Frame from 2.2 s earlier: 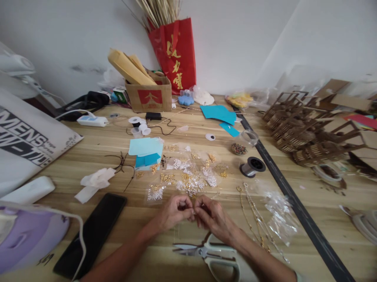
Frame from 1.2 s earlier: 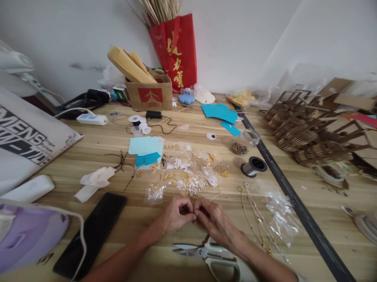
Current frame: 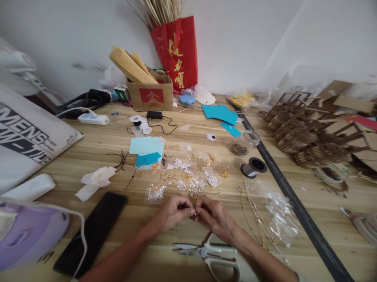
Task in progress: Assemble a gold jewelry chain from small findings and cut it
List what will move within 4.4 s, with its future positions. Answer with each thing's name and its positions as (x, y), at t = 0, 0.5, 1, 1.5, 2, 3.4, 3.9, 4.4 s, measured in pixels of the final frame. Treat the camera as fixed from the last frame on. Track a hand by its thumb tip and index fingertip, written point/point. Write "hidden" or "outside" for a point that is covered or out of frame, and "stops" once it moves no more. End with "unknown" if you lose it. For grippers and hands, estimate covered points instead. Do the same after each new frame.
left hand: (197, 212)/(194, 218) (197, 214)/(194, 217) (196, 213)/(195, 216) (197, 216)/(193, 216) (194, 217)/(191, 217) (197, 218)/(194, 218) (195, 220)/(192, 217) (196, 214)/(192, 213)

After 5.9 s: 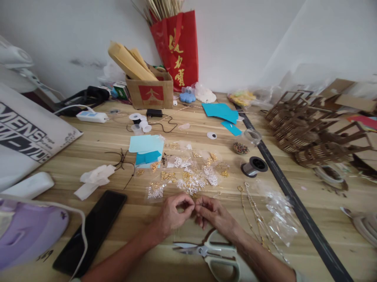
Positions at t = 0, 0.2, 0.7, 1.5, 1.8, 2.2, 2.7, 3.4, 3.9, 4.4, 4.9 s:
small beaded jewelry piece on thin wire: (195, 207) (195, 206) (195, 205) (192, 201) (191, 200) (188, 197) (185, 194) (190, 199) (193, 202) stops
left hand: (190, 207)/(193, 211) (191, 206)/(195, 210) (194, 205)/(197, 209) (190, 199)/(195, 202) (190, 198)/(194, 200) (185, 195)/(188, 198) (182, 193)/(184, 194) (187, 197)/(188, 199) (191, 202)/(192, 204) (194, 198)/(191, 205) (194, 202)/(191, 208)
right hand: (195, 206)/(198, 213) (195, 205)/(198, 213) (196, 202)/(199, 210) (199, 201)/(194, 200) (200, 202)/(193, 198) (198, 209)/(189, 196) (194, 231)/(185, 194) (205, 208)/(200, 209) (196, 208)/(194, 198) (199, 203)/(198, 207) (199, 203)/(199, 210)

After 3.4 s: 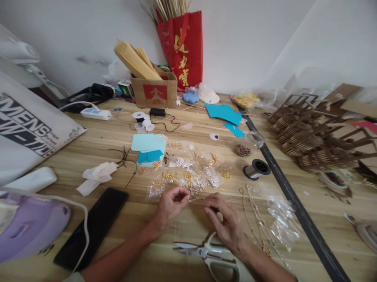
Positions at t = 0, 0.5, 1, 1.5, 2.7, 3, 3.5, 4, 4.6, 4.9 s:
small beaded jewelry piece on thin wire: (192, 200) (194, 202) (194, 203) (194, 205) (196, 204) (196, 206) stops
left hand: (189, 197)/(190, 199) (193, 202)/(194, 204) (196, 199)/(193, 205) (196, 203)/(192, 208) (195, 205)/(191, 207) (193, 207)/(191, 210) (194, 208)/(192, 215) (196, 206)/(192, 211) stops
right hand: (207, 209)/(202, 210) (197, 209)/(196, 198) (201, 203)/(199, 207) (201, 204)/(201, 210) (203, 206)/(198, 207) (202, 210)/(194, 208) (199, 213)/(190, 208) (202, 208)/(194, 204) (201, 208)/(195, 207) (199, 210)/(194, 209)

